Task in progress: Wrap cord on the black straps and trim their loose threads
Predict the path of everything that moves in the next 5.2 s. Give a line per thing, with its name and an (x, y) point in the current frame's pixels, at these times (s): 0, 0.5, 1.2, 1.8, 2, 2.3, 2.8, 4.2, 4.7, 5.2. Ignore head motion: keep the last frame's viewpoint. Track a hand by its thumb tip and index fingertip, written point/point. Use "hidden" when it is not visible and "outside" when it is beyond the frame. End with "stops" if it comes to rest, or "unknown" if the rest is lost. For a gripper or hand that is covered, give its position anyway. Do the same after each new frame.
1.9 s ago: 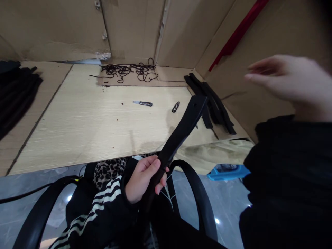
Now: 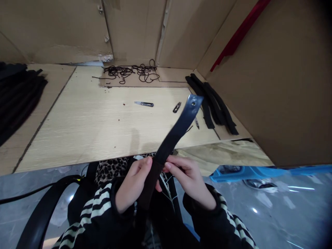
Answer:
black curved strap with brown wrapping: (157, 163) (162, 168) (166, 168) (165, 153) (170, 167) (169, 160) (168, 164) (162, 160) (158, 161) (160, 154)
left hand: (156, 156)/(162, 170) (155, 160)/(166, 186) (159, 160)/(167, 188) (157, 154)/(163, 177) (158, 154)/(162, 194) (160, 152)/(160, 180) (162, 156)/(158, 191) (156, 154)/(166, 186) (152, 159)/(152, 196) (151, 148)/(167, 169)
right hand: (165, 163)/(159, 168) (164, 170)/(154, 161) (160, 166)/(157, 168) (153, 148)/(154, 145) (148, 167)/(156, 165) (147, 164)/(152, 157) (156, 161)/(159, 159) (155, 155)/(153, 152) (163, 151)/(154, 144) (166, 140)/(165, 147)

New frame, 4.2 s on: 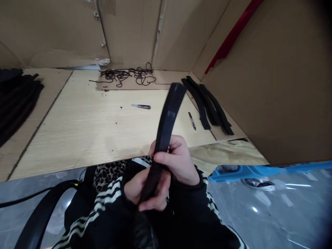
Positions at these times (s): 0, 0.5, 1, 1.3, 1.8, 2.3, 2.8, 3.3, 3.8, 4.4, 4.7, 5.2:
black curved strap with brown wrapping: (158, 163) (154, 163) (156, 157) (151, 156) (149, 152) (150, 163) (150, 162) (151, 161) (152, 160) (149, 161) (155, 161) (154, 160)
left hand: (153, 156)/(162, 189) (149, 162)/(148, 199) (147, 151)/(163, 171) (142, 148)/(164, 163) (146, 141)/(157, 155) (148, 154)/(158, 168) (145, 151)/(158, 182) (145, 148)/(154, 167) (146, 151)/(156, 166) (143, 145)/(151, 172) (144, 153)/(162, 168) (148, 152)/(166, 176)
right hand: (149, 159)/(149, 154) (158, 153)/(150, 147) (161, 143)/(161, 149) (156, 145)/(155, 151) (155, 146)/(156, 139) (158, 156)/(160, 143) (157, 157)/(157, 144) (156, 161)/(148, 160) (156, 161)/(159, 169) (154, 161)/(145, 156) (158, 156)/(152, 160) (160, 156)/(158, 161)

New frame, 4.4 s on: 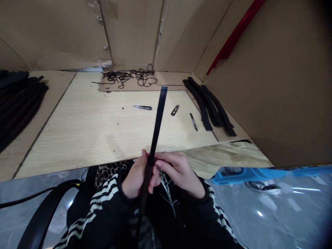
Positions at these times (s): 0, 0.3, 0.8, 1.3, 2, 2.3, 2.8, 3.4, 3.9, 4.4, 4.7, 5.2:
black curved strap with brown wrapping: (150, 162) (156, 162) (155, 161) (156, 163) (153, 161) (152, 160) (151, 159) (151, 157) (141, 152) (139, 151) (138, 151) (144, 155)
black thread snips: (175, 110) (175, 110) (175, 110) (175, 110) (175, 110) (175, 110) (175, 110) (175, 110) (175, 110) (165, 120) stops
flat metal blade tool: (193, 122) (193, 122) (193, 122) (193, 122) (193, 122) (193, 122) (193, 122) (193, 122) (193, 122) (193, 122) (195, 119) (198, 114)
left hand: (145, 145)/(152, 172) (145, 153)/(163, 169) (149, 153)/(167, 177) (149, 155)/(163, 178) (149, 152)/(157, 170) (148, 157)/(156, 173) (149, 154)/(156, 172) (150, 155)/(157, 168) (139, 150)/(146, 164) (137, 149)/(144, 163) (136, 149)/(145, 163) (142, 151)/(151, 166)
right hand: (155, 162)/(147, 157) (159, 157)/(153, 161) (160, 157)/(159, 162) (159, 165)/(163, 167) (156, 162)/(166, 164) (157, 162)/(161, 164) (155, 163)/(162, 164) (175, 151)/(175, 148) (187, 116)/(181, 111) (163, 132)/(165, 119) (178, 116)/(177, 114) (199, 117)/(198, 114)

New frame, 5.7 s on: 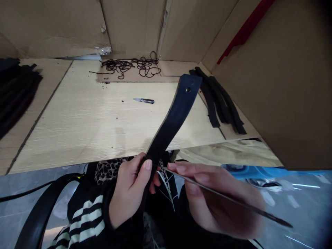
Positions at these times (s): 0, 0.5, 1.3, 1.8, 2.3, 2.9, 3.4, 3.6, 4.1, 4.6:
flat metal blade tool: (218, 194) (217, 202) (185, 149) (167, 143) (177, 169) (166, 144) (180, 151) (176, 148) (169, 150) (170, 149)
left hand: (152, 156)/(156, 174) (153, 157)/(156, 176) (146, 157)/(156, 172) (145, 156)/(154, 169) (147, 158)/(154, 180) (144, 156)/(155, 167) (142, 154)/(155, 168) (142, 154)/(155, 168) (147, 157)/(156, 172) (145, 158)/(157, 171)
right hand: (178, 180)/(185, 177) (175, 184)/(185, 181) (171, 156)/(176, 151) (162, 147)/(166, 152) (168, 164)/(159, 166) (165, 145)/(170, 149) (170, 154)/(175, 155) (167, 153)/(170, 154) (164, 153)/(168, 156) (164, 150)/(173, 160)

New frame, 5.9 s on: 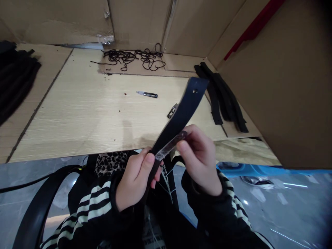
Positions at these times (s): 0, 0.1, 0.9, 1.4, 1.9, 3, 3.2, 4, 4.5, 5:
black curved strap with brown wrapping: (156, 154) (156, 154) (156, 152) (158, 153) (159, 153) (149, 150) (149, 149) (146, 147) (139, 145) (144, 145)
flat metal blade tool: (172, 145) (173, 145) (169, 145) (173, 143) (169, 145) (201, 125) (199, 124) (191, 122) stops
left hand: (151, 150)/(160, 166) (152, 151)/(162, 166) (153, 150)/(161, 164) (157, 152)/(162, 166) (158, 153)/(161, 168) (139, 144)/(160, 155) (151, 151)/(160, 153) (144, 141)/(154, 148) (133, 134)/(149, 140) (136, 151)/(157, 157)
right hand: (168, 142)/(175, 148) (176, 134)/(183, 145) (168, 137)/(174, 148) (176, 132)/(180, 145) (171, 133)/(177, 146) (214, 115)/(207, 114) (185, 121)/(183, 119) (153, 170)/(148, 176) (145, 178)/(125, 194) (146, 177)/(135, 203)

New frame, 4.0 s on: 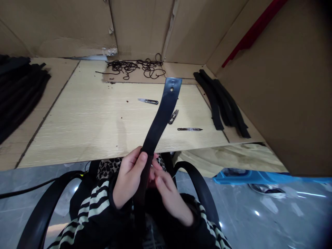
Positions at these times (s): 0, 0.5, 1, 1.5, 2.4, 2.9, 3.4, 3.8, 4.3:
black curved strap with brown wrapping: (147, 154) (139, 152) (144, 151) (140, 151) (137, 150) (139, 148) (137, 147) (132, 148) (130, 150)
left hand: (145, 148)/(155, 154) (134, 141)/(149, 147) (137, 157)/(157, 163) (131, 168)/(150, 172) (122, 193)/(145, 191) unknown
right hand: (153, 177)/(148, 183) (146, 185)/(126, 201) (147, 183)/(136, 211) (148, 187)/(135, 216) (146, 190)/(131, 221) (146, 185)/(129, 214) (145, 187)/(130, 200) (143, 181)/(129, 210) (143, 184)/(129, 212)

